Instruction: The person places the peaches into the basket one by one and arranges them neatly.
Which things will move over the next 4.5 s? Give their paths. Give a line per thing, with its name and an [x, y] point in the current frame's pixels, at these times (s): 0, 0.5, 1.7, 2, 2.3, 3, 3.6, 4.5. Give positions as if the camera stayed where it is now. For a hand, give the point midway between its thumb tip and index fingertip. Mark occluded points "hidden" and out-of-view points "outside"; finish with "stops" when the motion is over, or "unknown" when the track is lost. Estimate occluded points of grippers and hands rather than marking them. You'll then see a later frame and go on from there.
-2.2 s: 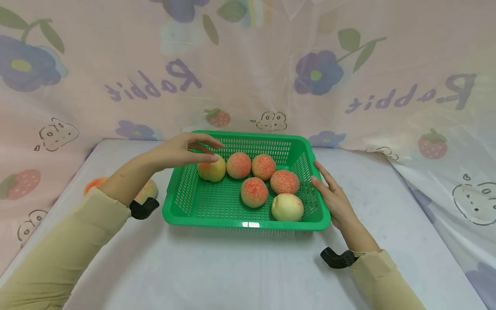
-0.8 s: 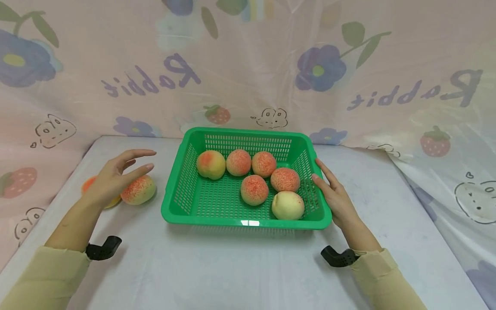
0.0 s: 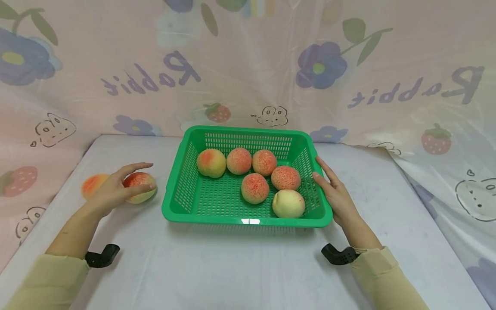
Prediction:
pale peach with red speckles: [139, 188] [140, 188] [139, 173] [140, 164] [145, 159] [173, 152] [205, 152] [227, 170]
left hand: [152, 174] [152, 178] [147, 160] [148, 151] [152, 146] [183, 140] [216, 142] [243, 166]

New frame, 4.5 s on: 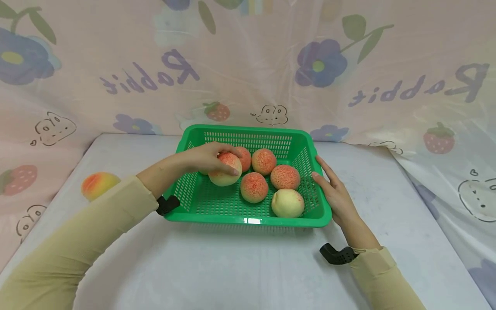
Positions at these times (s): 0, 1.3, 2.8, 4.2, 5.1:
pale peach with red speckles: [225, 170] [226, 181] stops
left hand: [241, 165] [238, 162] [187, 148] [129, 157] [113, 166]

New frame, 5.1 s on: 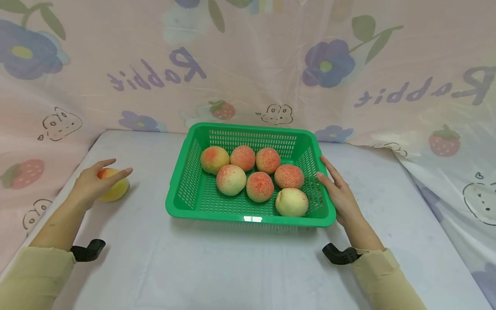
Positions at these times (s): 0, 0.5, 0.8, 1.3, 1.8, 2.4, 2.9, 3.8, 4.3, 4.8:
large yellow peach with red blush: [111, 185] [110, 185] [110, 185] [110, 181] [115, 172] [135, 164] [159, 167] [194, 179] [200, 185] [205, 196]
left hand: [119, 163] [117, 170] [118, 170] [118, 165] [124, 160] [146, 150] [171, 156] [209, 173] [215, 183] [210, 178]

